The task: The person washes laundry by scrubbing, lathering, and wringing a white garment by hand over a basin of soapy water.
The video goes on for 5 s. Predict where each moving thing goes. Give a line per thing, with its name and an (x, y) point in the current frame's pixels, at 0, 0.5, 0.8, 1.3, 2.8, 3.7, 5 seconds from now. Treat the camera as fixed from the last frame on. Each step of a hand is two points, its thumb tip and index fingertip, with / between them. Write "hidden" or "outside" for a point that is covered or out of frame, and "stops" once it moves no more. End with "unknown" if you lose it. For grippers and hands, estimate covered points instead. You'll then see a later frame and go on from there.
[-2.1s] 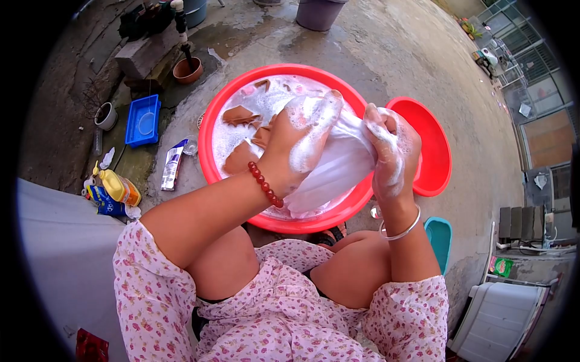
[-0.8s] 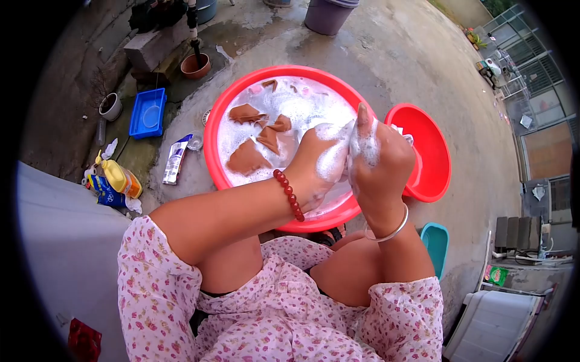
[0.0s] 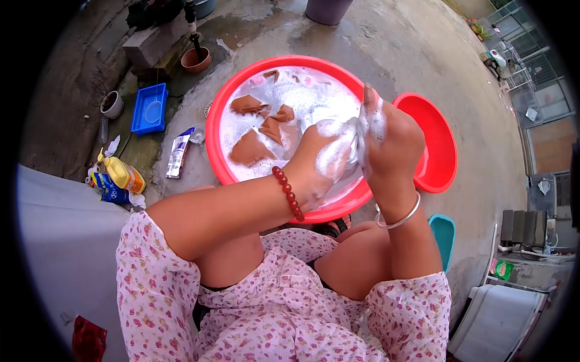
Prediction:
white garment: (349, 152) (330, 147) (323, 145) (330, 142) (344, 140) stops
left hand: (353, 125)/(358, 129) (349, 129)/(354, 130) (343, 123)/(353, 128) (343, 114)/(349, 121) (353, 119)/(361, 125) (353, 124)/(361, 128) (352, 123)/(360, 131)
right hand: (347, 108)/(362, 134) (338, 115)/(354, 140) (336, 114)/(351, 137) (337, 111)/(354, 134) (349, 108)/(363, 133) (350, 105)/(365, 127) (347, 114)/(360, 133)

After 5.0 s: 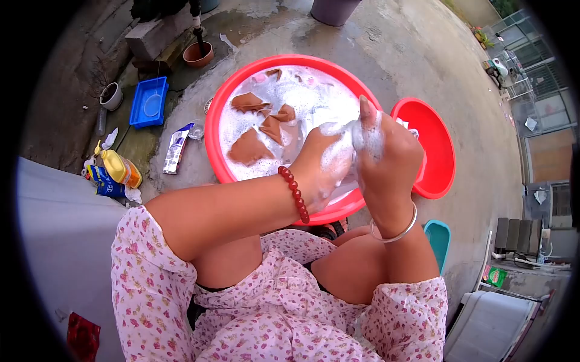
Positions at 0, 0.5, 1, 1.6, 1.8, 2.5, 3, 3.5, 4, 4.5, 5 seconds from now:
white garment: (350, 147) (344, 145) (346, 142) (352, 154) (331, 155) (330, 153) (353, 155) (360, 156) (355, 159) stops
left hand: (360, 128)/(367, 136) (355, 134)/(362, 143) (354, 118)/(362, 134) (359, 128)/(367, 133) (357, 131)/(364, 140) (355, 132)/(358, 145) (355, 126)/(364, 129) (347, 76)/(361, 108) (361, 76)/(358, 104) (360, 75)/(356, 108) (361, 80)/(357, 108)
right hand: (355, 119)/(367, 139) (348, 124)/(362, 144) (350, 116)/(364, 140) (352, 121)/(364, 138) (335, 139)/(353, 157) (340, 128)/(358, 151) (367, 103)/(379, 129) (415, 97)/(404, 136) (393, 118)/(384, 136) (393, 127)/(384, 140) (385, 140)/(379, 140)

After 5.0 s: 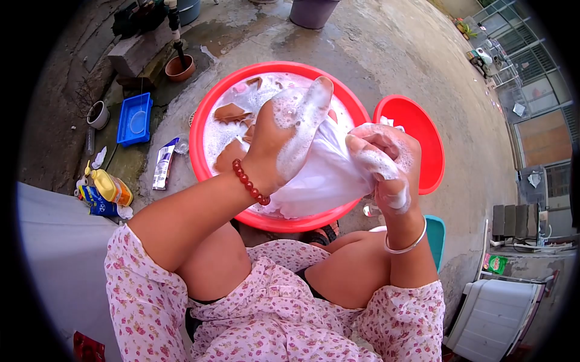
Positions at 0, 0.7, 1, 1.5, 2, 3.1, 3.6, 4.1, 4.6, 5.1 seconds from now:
white garment: (326, 167) (329, 174) (329, 170) (329, 165) (339, 150) (319, 158) (325, 156) (334, 158) (318, 156) (338, 159)
left hand: (325, 84)/(327, 113) (350, 134)/(344, 130) (346, 126)/(342, 119) (336, 99)/(337, 114) (344, 129)/(346, 135) (335, 134)/(345, 139) (332, 128)/(342, 136) (335, 138)/(342, 139) (334, 127)/(340, 139) (340, 135)/(347, 143)
right hand: (355, 144)/(351, 143) (370, 143)/(364, 137) (369, 145)/(362, 135) (364, 112)/(364, 138) (344, 110)/(357, 138) (319, 135)/(337, 156) (329, 128)/(343, 146) (331, 126)/(346, 148) (326, 128)/(342, 152) (337, 119)/(349, 139)

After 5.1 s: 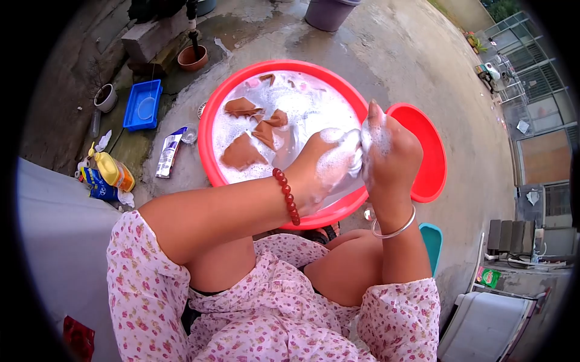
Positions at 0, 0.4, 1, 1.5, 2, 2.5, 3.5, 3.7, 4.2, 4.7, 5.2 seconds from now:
white garment: (356, 158) (353, 159) (358, 159) (331, 160) (359, 159) (343, 155) (344, 152) (338, 157) (349, 154) (346, 153) (343, 153)
right hand: (359, 120)/(368, 141) (362, 121)/(367, 139) (362, 117)/(373, 139) (341, 132)/(355, 155) (361, 120)/(368, 131) (352, 125)/(357, 142) (343, 130)/(357, 154) (348, 131)/(361, 154) (351, 127)/(365, 152) (353, 125)/(367, 151) (350, 126)/(358, 144)

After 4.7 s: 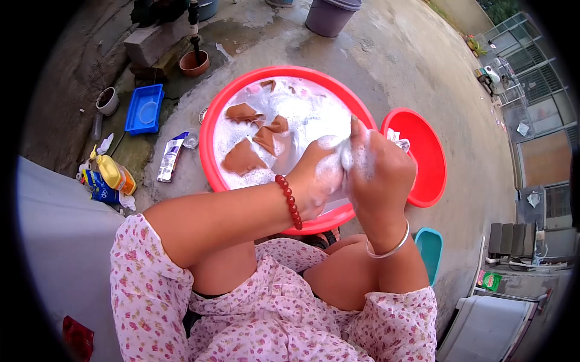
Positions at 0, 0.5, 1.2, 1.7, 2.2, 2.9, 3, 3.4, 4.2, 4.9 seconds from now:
white garment: (344, 159) (341, 159) (343, 160) (339, 160) (344, 158) (348, 162) (338, 162) (333, 171) (365, 179) (361, 168)
left hand: (354, 143)/(358, 150) (348, 140)/(355, 147) (347, 138)/(356, 149) (349, 137)/(357, 147) (348, 145)/(351, 155) (346, 139)/(354, 149) (347, 137)/(355, 148) (351, 138)/(358, 151) (376, 128)/(368, 138) (363, 112)/(362, 135)
right hand: (351, 132)/(365, 157) (348, 132)/(356, 150) (341, 132)/(358, 155) (345, 131)/(358, 155) (345, 129)/(355, 148) (348, 126)/(360, 150) (337, 138)/(352, 160) (344, 137)/(355, 161) (445, 126)/(398, 153) (387, 136)/(382, 148)

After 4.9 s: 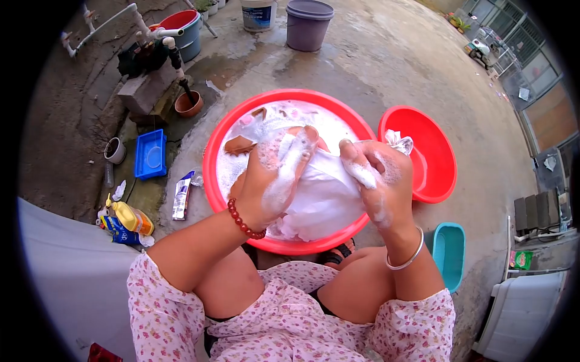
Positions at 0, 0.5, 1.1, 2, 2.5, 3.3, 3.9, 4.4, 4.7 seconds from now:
white garment: (322, 188) (326, 188) (298, 195) (304, 183) (310, 179) (320, 183) (309, 184) (312, 182) (319, 183)
left hand: (310, 133)/(320, 154) (310, 131)/(320, 158) (310, 155)/(324, 163) (314, 155)/(326, 163) (317, 152)/(326, 162) (317, 159)/(328, 169) (315, 161)/(326, 168) (319, 154)/(329, 168) (321, 153)/(329, 166)
right hand: (341, 151)/(343, 163) (358, 135)/(355, 167) (291, 172)/(315, 190) (303, 156)/(321, 177) (309, 148)/(325, 170) (309, 148)/(327, 170) (299, 161)/(317, 182) (308, 149)/(326, 173) (319, 135)/(336, 162)

